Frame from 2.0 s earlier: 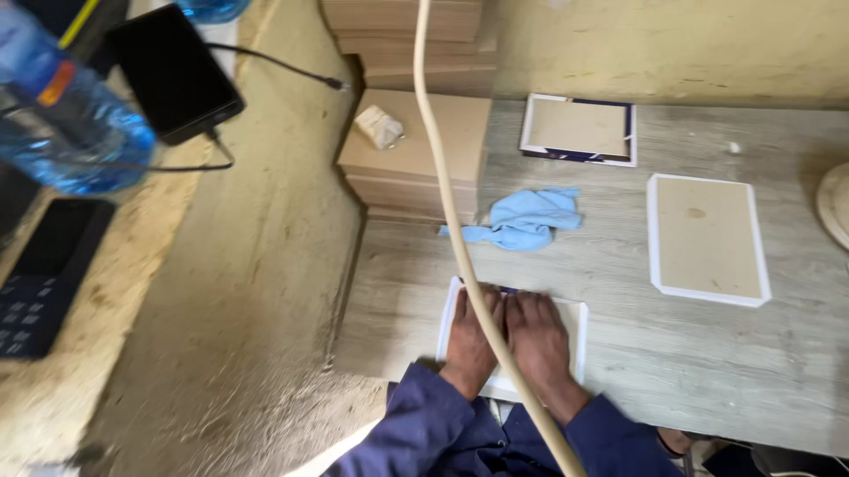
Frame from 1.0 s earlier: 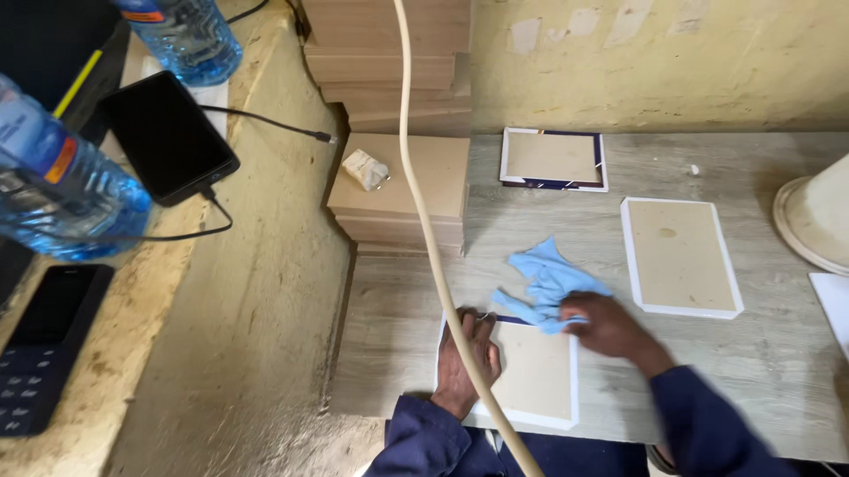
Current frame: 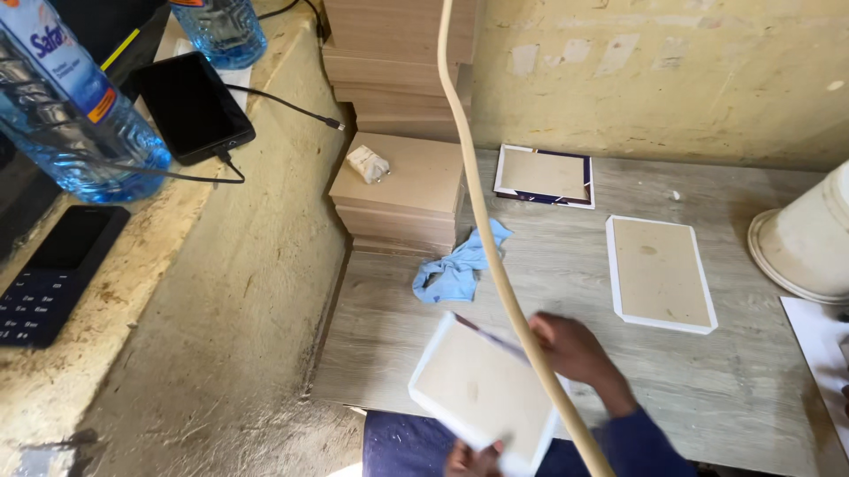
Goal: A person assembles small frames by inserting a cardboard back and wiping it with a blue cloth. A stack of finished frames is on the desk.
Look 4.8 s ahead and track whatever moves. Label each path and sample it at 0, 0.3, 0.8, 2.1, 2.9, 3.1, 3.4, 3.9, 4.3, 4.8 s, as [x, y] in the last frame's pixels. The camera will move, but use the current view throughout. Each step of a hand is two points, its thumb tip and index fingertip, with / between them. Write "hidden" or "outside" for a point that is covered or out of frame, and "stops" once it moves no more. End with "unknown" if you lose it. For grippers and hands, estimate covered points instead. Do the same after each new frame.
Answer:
light blue cloth: [458, 269] [458, 269] [458, 269] [477, 274] [456, 283] [427, 271] stops
cardboard panel with navy and white printed cover: [486, 394] [508, 417] [494, 388] [496, 383] [490, 387] [485, 382] [503, 416] [500, 404] [494, 410] [500, 402]
left hand: [494, 444]/[471, 430] [484, 426]/[487, 415] [467, 360]/[460, 344] [490, 373]/[488, 343] [501, 369]/[494, 363] [476, 428]/[506, 443] [484, 418]/[464, 426] [471, 340]/[481, 337] [462, 353]/[463, 353] [458, 344]/[460, 345]
right hand: [524, 349]/[527, 343] [575, 368]/[564, 340] [541, 370]/[576, 375] [475, 331]/[478, 336] [445, 329]/[446, 335] [486, 323]/[469, 300] [530, 381]/[530, 386] [561, 346]/[548, 330] [542, 365]/[547, 357] [553, 351]/[545, 351]

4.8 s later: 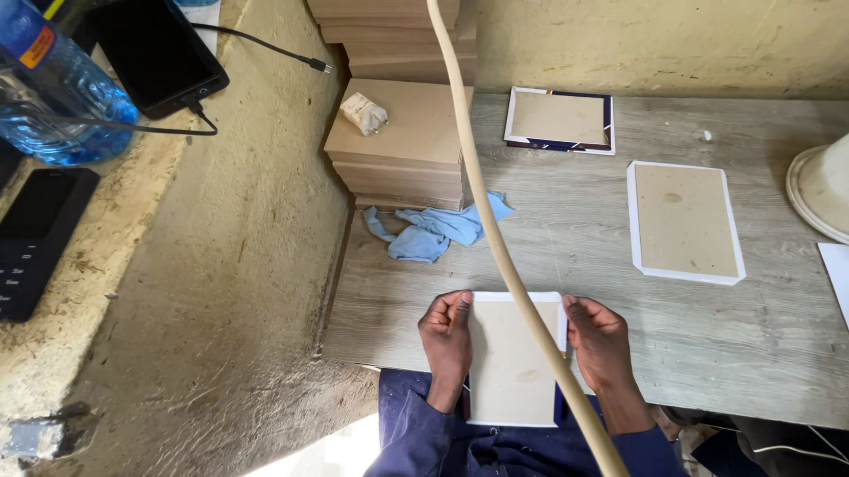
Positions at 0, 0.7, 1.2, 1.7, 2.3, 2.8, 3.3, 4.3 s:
light blue cloth: [435, 229] [435, 229] [435, 229] [435, 229] [473, 254] [478, 253] [457, 222] [457, 222]
cardboard panel with navy and white printed cover: [513, 359] [532, 348] [531, 349] [503, 347] [504, 363] [505, 358] [524, 372] [508, 363]
left hand: [469, 303]/[471, 303] [489, 306]/[502, 293] [476, 288]/[475, 299] [480, 292]/[489, 277] [483, 316]/[498, 294] [496, 324]/[508, 309] [490, 407]/[531, 409] [468, 314]/[471, 307]
right hand: [569, 308]/[561, 308] [598, 296]/[591, 296] [569, 288]/[566, 284] [519, 300]/[534, 300] [521, 288]/[536, 292] [512, 287]/[518, 293] [498, 320]/[504, 316] [559, 314]/[553, 314]

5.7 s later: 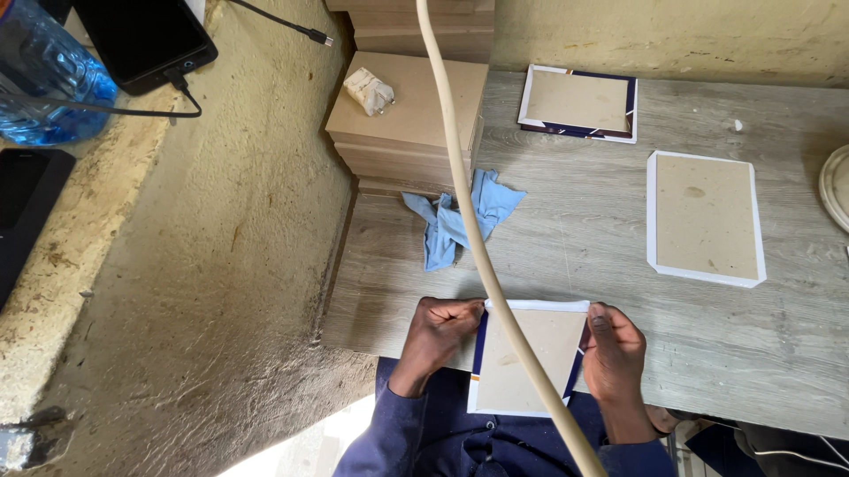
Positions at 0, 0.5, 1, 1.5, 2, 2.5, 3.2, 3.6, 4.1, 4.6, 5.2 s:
light blue cloth: [460, 216] [460, 216] [460, 216] [477, 241] [468, 246] [446, 243] stops
cardboard panel with navy and white printed cover: [528, 358] [518, 340] [512, 343] [508, 357] [508, 353] [541, 371] [579, 100] [597, 73] [579, 94] stops
cardboard panel with navy and white printed cover: [704, 217] [704, 217] [704, 217] [704, 217] [704, 217] [704, 217] [704, 217] [704, 217] [704, 217] [704, 217] [716, 267]
left hand: [481, 317]/[457, 341] [469, 283]/[474, 282] [488, 302]/[496, 282] [492, 318]/[503, 297] [497, 324]/[504, 307] [496, 362]/[500, 337] [484, 331]/[484, 320] [481, 333]/[486, 323] [485, 332]/[485, 322] [646, 316]/[650, 315] [683, 338]/[675, 343]
right hand: [593, 321]/[585, 319] [548, 283]/[547, 277] [515, 306]/[532, 292] [502, 284]/[505, 283] [487, 280]/[496, 283] [604, 412]/[599, 415] [578, 135]/[558, 105] [599, 133]/[581, 99] [598, 148]/[584, 86] [734, 186]/[753, 193] [766, 315]/[777, 340]

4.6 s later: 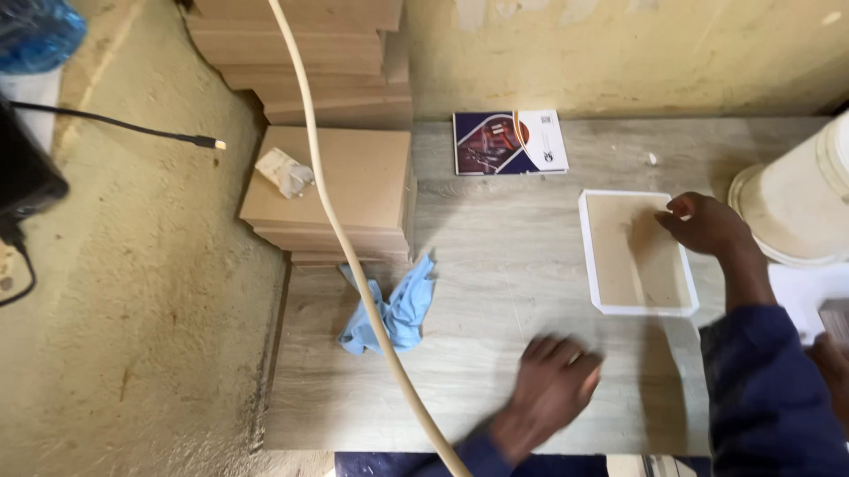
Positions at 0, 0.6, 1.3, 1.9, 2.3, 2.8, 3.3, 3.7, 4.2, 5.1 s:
light blue cloth: [391, 311] [391, 311] [513, 247] [502, 250] [502, 250] [502, 250] [501, 254] [491, 309] [463, 281] [562, 277]
cardboard panel with navy and white printed cover: [637, 252] [653, 303] [574, 456] [480, 364] [482, 370] [480, 377] [486, 392] [487, 390] [492, 389] [482, 399]
left hand: [595, 371]/[599, 369] [633, 385]/[626, 391] [521, 331]/[505, 252] [424, 344]/[412, 328] [460, 359]/[456, 348] [465, 366]/[458, 336] [463, 370]/[458, 337] [466, 373]/[465, 340] [466, 373]/[465, 364] outside
right hand: [657, 220]/[674, 224] [704, 346]/[717, 365] [635, 437]/[619, 434] [515, 339]/[523, 317] [467, 350]/[467, 335] [476, 368]/[495, 340] [481, 314]/[481, 316] [483, 364]/[482, 373] [434, 323]/[436, 331] [546, 341]/[536, 320]

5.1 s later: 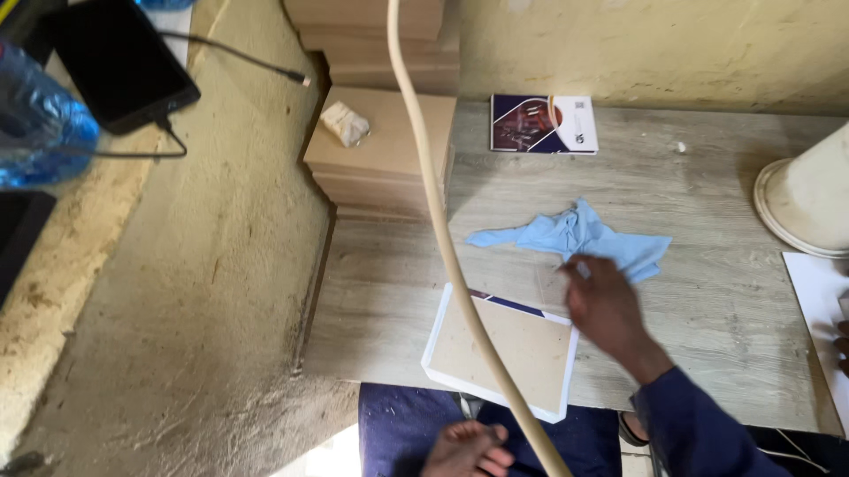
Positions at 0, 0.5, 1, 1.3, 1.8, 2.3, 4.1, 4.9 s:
light blue cloth: [584, 241] [584, 241] [584, 241] [584, 241] [584, 241] [566, 256] [558, 248] [593, 211]
cardboard panel with navy and white printed cover: [501, 351] [523, 377] [501, 314] [508, 324] [499, 321] [505, 333] [500, 329] [499, 382]
left hand: [501, 431]/[502, 434] [478, 395]/[482, 381] [457, 282]/[450, 265] [474, 295]/[477, 281] [481, 317]/[491, 289] [482, 310]/[492, 285] [552, 363]/[539, 335] [471, 381]/[480, 376]
right hand: [568, 302]/[560, 283] [580, 342]/[544, 318] [539, 291]/[541, 283] [494, 304]/[500, 282] [502, 319]/[510, 294] [521, 280]/[517, 278] [542, 240]/[557, 275] [531, 324]/[521, 326]

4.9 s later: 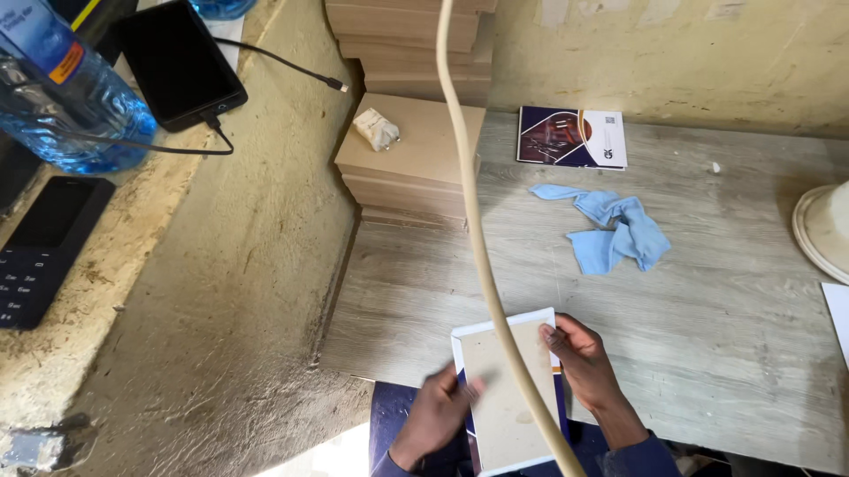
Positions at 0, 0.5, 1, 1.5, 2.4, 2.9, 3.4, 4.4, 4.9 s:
light blue cloth: [613, 228] [613, 228] [613, 228] [613, 228] [613, 228] [613, 228] [613, 228] [521, 253] [588, 279]
cardboard panel with navy and white printed cover: [512, 394] [518, 386] [513, 384] [527, 394] [518, 395] [515, 364] [512, 373] [515, 373] [507, 383]
left hand: [483, 390]/[492, 387] [465, 343]/[461, 366] [467, 334]/[470, 350] [484, 341]/[486, 333] [488, 346]/[493, 335] [475, 292]/[471, 289] [499, 344]/[507, 305] [506, 348]/[503, 332] [490, 358]/[492, 358]
right hand: [546, 337]/[536, 339] [552, 337]/[555, 323] [564, 341]/[561, 330] [576, 334]/[576, 336] [584, 354]/[573, 355] [528, 320]/[541, 301] [550, 315]/[547, 302] [513, 304]/[514, 314] [634, 324]/[601, 305]

